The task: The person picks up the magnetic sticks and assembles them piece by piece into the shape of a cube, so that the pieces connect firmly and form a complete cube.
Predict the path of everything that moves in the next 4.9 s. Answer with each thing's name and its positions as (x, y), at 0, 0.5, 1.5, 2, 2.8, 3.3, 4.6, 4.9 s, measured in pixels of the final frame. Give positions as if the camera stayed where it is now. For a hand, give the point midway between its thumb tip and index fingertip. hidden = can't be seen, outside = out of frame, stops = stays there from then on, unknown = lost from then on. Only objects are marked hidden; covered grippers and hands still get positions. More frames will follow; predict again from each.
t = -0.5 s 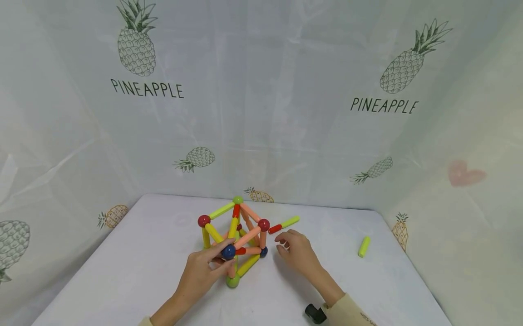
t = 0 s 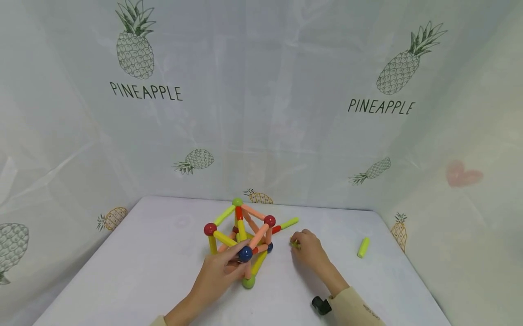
magnetic stick-and-ball cube frame: (241, 242) (257, 243) (261, 242) (268, 244) (272, 246) stops
short lime magnetic stick: (297, 244) (299, 246) (293, 263) (279, 282) (262, 260) (263, 262) stops
long lime magnetic stick: (364, 247) (364, 247) (364, 247) (364, 247) (364, 247) (364, 247) (323, 276) (293, 282)
left hand: (251, 258) (279, 258) (238, 246) (247, 249) (254, 255) (256, 254) stops
right hand: (294, 250) (305, 250) (297, 271) (280, 288) (264, 265) (316, 269) (326, 283) (295, 292)

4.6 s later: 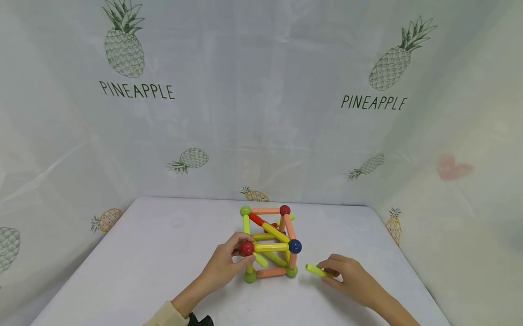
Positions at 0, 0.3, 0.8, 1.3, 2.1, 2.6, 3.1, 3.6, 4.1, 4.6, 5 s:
short lime magnetic stick: (261, 260) (261, 260) (261, 260) (261, 260) (261, 260) (261, 260) (261, 259) (264, 260) (267, 258) (275, 257) hidden
long lime magnetic stick: (319, 272) (289, 279) (281, 274) (290, 279) (294, 289) (286, 283) (279, 272) (278, 269) (279, 262) (286, 258) (296, 257)
left hand: (255, 253) (256, 253) (256, 254) (256, 254) (256, 253) (256, 254) (256, 254) (259, 255) (262, 257) (271, 260) (282, 266)
right hand: (322, 279) (292, 289) (282, 283) (290, 288) (295, 296) (286, 291) (280, 280) (283, 278) (286, 272) (292, 265) (299, 261)

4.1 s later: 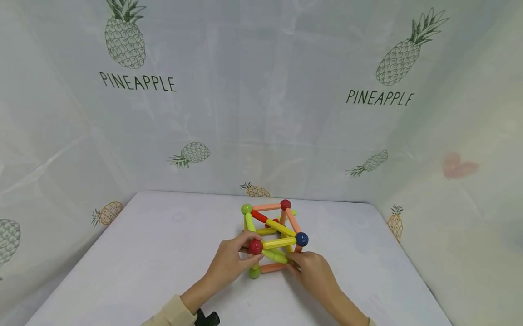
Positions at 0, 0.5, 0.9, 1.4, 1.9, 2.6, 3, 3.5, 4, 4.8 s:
magnetic stick-and-ball cube frame: (273, 240) (275, 240) (278, 242) (278, 243) (274, 245) (238, 243) (240, 243) (241, 243) (246, 240) (250, 236)
long lime magnetic stick: (281, 259) (287, 255) (297, 254) hidden hidden hidden hidden hidden hidden hidden
short red magnetic stick: (275, 222) (275, 222) (275, 222) (275, 222) (275, 222) (275, 222) (275, 222) (273, 226) (284, 223) (246, 264)
left hand: (263, 253) (272, 257) (284, 263) (247, 227) (245, 234) (211, 250) (213, 251) (215, 251) (223, 249) (227, 245)
right hand: (288, 268) (294, 261) (301, 258) (305, 254) (297, 247) (271, 222) (277, 223) (275, 230) (287, 230) (249, 268)

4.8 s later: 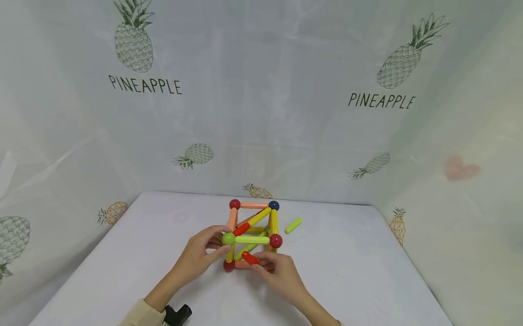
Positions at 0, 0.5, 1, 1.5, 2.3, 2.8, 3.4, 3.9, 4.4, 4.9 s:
short red magnetic stick: (250, 259) (240, 249) (240, 249) (241, 250) (240, 250) (242, 250) (241, 251) (241, 250) (243, 247) (244, 245)
long lime magnetic stick: (294, 225) (294, 225) (294, 225) (293, 226) (292, 231) (292, 261) (257, 265) (254, 260) (254, 256) (255, 252)
right hand: (251, 267) (241, 255) (251, 265) (296, 237) (295, 237) (293, 269) (258, 272) (257, 268) (260, 264) (262, 260)

